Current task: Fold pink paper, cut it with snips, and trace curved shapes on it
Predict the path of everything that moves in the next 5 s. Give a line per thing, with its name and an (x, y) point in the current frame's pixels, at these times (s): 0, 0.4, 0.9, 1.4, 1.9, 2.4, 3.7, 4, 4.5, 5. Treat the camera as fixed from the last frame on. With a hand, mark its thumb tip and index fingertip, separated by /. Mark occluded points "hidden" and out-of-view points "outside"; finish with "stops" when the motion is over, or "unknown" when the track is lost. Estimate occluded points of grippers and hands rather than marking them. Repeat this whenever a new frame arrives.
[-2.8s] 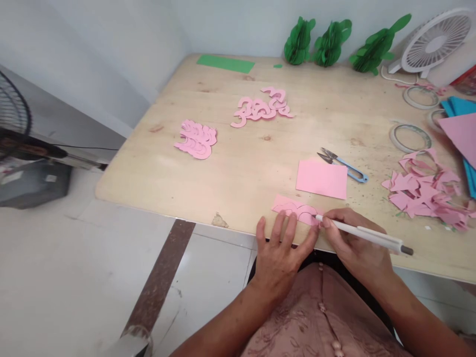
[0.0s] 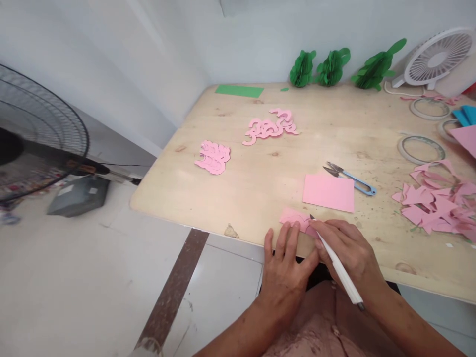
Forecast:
white pen: (338, 264) (338, 265) (338, 265) (345, 261) (335, 227) (331, 228) stops
left hand: (307, 259)/(319, 243) (300, 260)/(312, 236) (300, 259)/(306, 232) (296, 255)/(305, 234) (295, 252)/(304, 231) stops
right hand: (320, 242)/(307, 224) (318, 241)/(308, 223) (319, 241)/(307, 223) (320, 239)/(310, 224) (305, 223)/(303, 227) (302, 224)/(299, 227) (304, 223)/(301, 227) (303, 225)/(299, 228) stops

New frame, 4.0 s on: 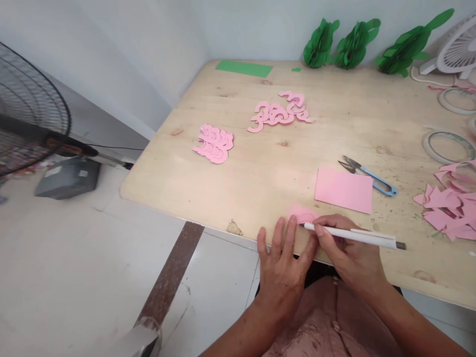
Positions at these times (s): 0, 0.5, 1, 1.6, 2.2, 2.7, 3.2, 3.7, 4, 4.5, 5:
white pen: (353, 236) (351, 235) (350, 234) (353, 234) (358, 235) (356, 238) (353, 237) (357, 237) (358, 238) (362, 240) (366, 240)
right hand: (318, 227)/(313, 228) (316, 227)/(311, 229) (316, 227)/(311, 229) (318, 225)/(313, 227) (322, 225)/(317, 228) (319, 229)/(314, 230) (319, 228)/(314, 228) (321, 227)/(316, 228) (322, 227)/(318, 227) (326, 227)/(321, 228) (327, 227)/(323, 228)

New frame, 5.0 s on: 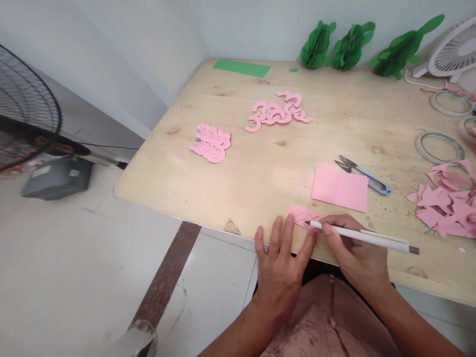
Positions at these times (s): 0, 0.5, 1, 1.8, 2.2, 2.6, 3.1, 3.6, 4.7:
white pen: (361, 237) (356, 236) (360, 236) (362, 238) (363, 238) (363, 240) (364, 241) (382, 234) (388, 275)
pink paper strip with traced curves: (307, 217) (307, 217) (307, 217) (308, 218) (308, 218) (308, 219) (309, 219) (313, 221) (327, 233)
pink curved paper template: (306, 217) (306, 217) (306, 217) (306, 217) (306, 217) (307, 218) (307, 218) (311, 219) (316, 227)
left hand: (302, 251)/(313, 231) (302, 250)/(314, 230) (302, 251)/(314, 231) (302, 251)/(314, 231) (303, 250)/(316, 232) (302, 250)/(316, 232) (304, 249)/(316, 232) (301, 251)/(316, 233) (303, 230)/(306, 229)
right hand: (324, 225)/(320, 226) (320, 225)/(317, 226) (325, 225)/(321, 225) (327, 225)/(322, 226) (326, 225)/(323, 226) (326, 226)/(323, 227) (327, 228)/(324, 231) (340, 223)/(334, 224) (357, 248)/(350, 231)

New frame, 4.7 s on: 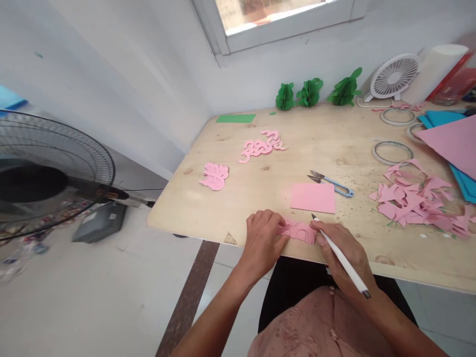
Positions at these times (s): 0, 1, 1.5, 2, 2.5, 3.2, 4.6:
white pen: (342, 258) (338, 256) (345, 254) (324, 250) (322, 250) (322, 249) (331, 248)
pink curved paper template: (293, 229) (271, 222) (276, 217) (275, 217) (275, 216) (275, 217) (269, 221)
left hand: (283, 234)/(285, 231) (269, 232)/(274, 219) (278, 238)/(284, 237) (276, 238)/(283, 236) (276, 238)/(283, 236) (276, 238)/(282, 236) (289, 256)/(293, 240)
right hand: (320, 240)/(311, 226) (317, 241)/(308, 226) (315, 240)/(305, 230) (295, 238)/(293, 240) (293, 239)/(292, 240) (294, 239)/(291, 241) (300, 235)/(299, 236)

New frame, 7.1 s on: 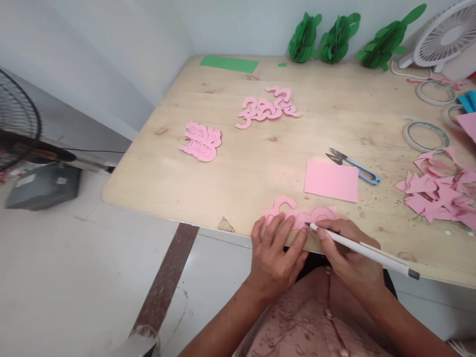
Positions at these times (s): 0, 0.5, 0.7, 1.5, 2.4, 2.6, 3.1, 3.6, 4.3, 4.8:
white pen: (362, 249) (363, 249) (363, 250) (387, 250) (368, 247) (380, 246) (364, 247) (383, 250) (375, 276) (385, 279)
pink curved paper template: (278, 206) (278, 207) (278, 207) (279, 206) (279, 208) (279, 208) (285, 211) (284, 210) (296, 213) (302, 209)
left hand: (302, 249)/(306, 231) (303, 250)/(307, 232) (303, 249)/(306, 232) (303, 249)/(307, 233) (303, 249)/(307, 233) (303, 250)/(307, 233) (303, 250)/(308, 234) (303, 250)/(308, 234) (278, 240)/(286, 222) (293, 233)/(301, 226)
right hand: (321, 230)/(317, 230) (323, 230)/(319, 230) (323, 230)/(319, 230) (334, 229)/(329, 232) (327, 230)/(322, 233) (332, 228)/(327, 233) (327, 230)/(322, 232) (335, 231)/(329, 229) (348, 244)/(342, 226) (358, 246)/(354, 230)

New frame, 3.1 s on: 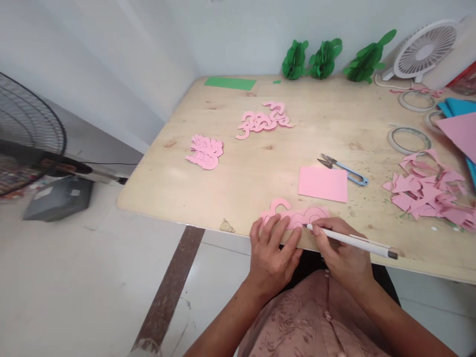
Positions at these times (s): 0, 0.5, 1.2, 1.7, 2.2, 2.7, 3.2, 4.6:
white pen: (350, 241) (366, 242) (361, 267) (371, 270) (367, 270) (365, 269) (375, 252) (367, 266)
pink paper strip with traced curves: (305, 218) (305, 218) (307, 221) (311, 219) (308, 217) (302, 208) (306, 214) (279, 174)
pink curved paper template: (274, 207) (274, 207) (281, 207) (288, 204) (292, 205) (279, 210) stops
plain pink paper sheet: (324, 184) (324, 184) (324, 184) (324, 184) (324, 184) (324, 184) (324, 184) (325, 217)
left hand: (297, 247)/(301, 232) (297, 248)/(301, 232) (274, 237)/(279, 221) (288, 231)/(295, 225) (282, 223)/(289, 221) (280, 219)/(283, 225) (277, 218)/(281, 221) (311, 225)/(316, 228)
right hand: (317, 227)/(313, 229) (324, 227)/(320, 226) (338, 239)/(330, 222) (346, 242)/(341, 225) (346, 240)/(343, 225) (346, 241)/(341, 224) (357, 226)/(350, 208) (361, 236)/(348, 230)

